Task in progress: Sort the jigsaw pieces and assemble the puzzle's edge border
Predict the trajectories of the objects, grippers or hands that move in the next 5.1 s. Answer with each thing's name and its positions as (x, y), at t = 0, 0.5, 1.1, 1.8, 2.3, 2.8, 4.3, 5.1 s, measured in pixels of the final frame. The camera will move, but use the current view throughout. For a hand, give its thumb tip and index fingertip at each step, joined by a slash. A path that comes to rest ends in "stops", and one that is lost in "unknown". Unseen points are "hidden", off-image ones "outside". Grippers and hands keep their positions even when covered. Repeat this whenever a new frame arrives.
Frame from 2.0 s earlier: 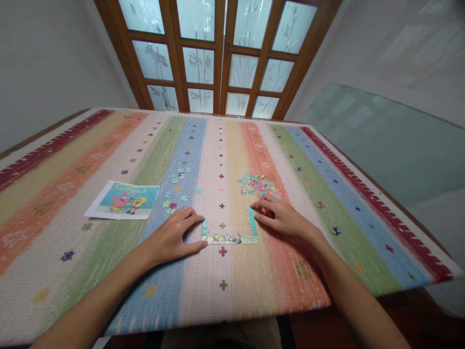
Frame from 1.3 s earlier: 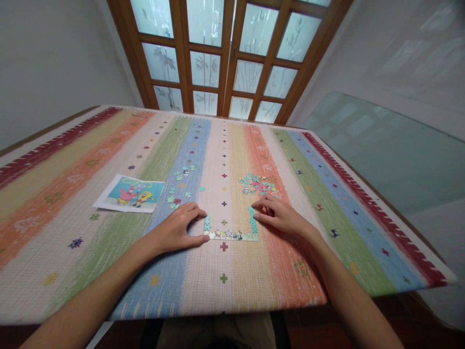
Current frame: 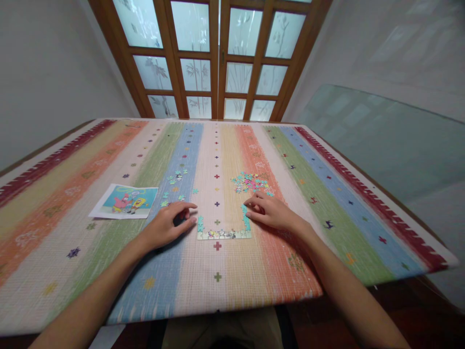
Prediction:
left hand: (193, 219)/(196, 211) (168, 197)/(160, 180) (167, 196)/(164, 198) (167, 205)/(167, 204) (174, 211)/(169, 214) (170, 212)/(158, 212) (174, 213)/(176, 213) (166, 177)/(174, 173)

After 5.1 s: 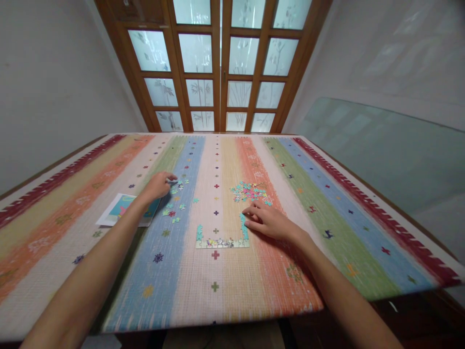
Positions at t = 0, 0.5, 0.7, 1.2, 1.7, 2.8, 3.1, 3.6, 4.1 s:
left hand: (169, 187)/(176, 183) (170, 192)/(170, 191) (168, 192)/(169, 188) (171, 191)/(171, 191) (176, 193)/(171, 196) (182, 198)/(181, 198) (181, 199)/(182, 198) (187, 200)/(189, 197) (194, 204)/(194, 204)

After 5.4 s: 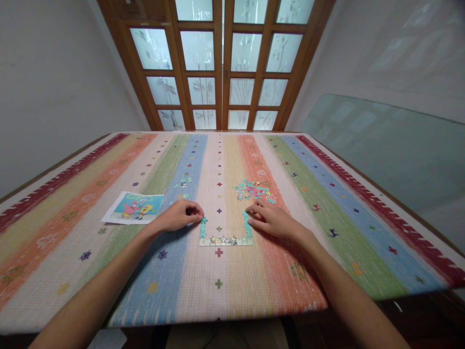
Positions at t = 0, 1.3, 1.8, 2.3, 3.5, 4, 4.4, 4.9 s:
teal patterned jigsaw piece: hidden hidden hidden hidden (185, 196) (186, 194) (203, 207) (205, 212)
left hand: (203, 218)/(201, 221) (205, 219)/(201, 221) (205, 221)/(201, 220) (206, 221)/(201, 221) (177, 190)/(175, 191) (184, 191)/(186, 191) (203, 203)/(205, 204) (206, 210)/(207, 212)

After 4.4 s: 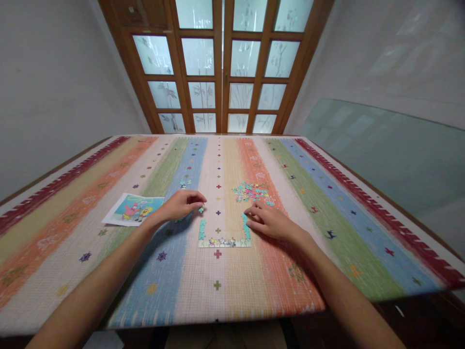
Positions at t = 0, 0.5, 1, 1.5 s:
left hand: (202, 205)/(204, 206) (206, 212)/(206, 214) (205, 213)/(206, 215) (204, 216)/(203, 216)

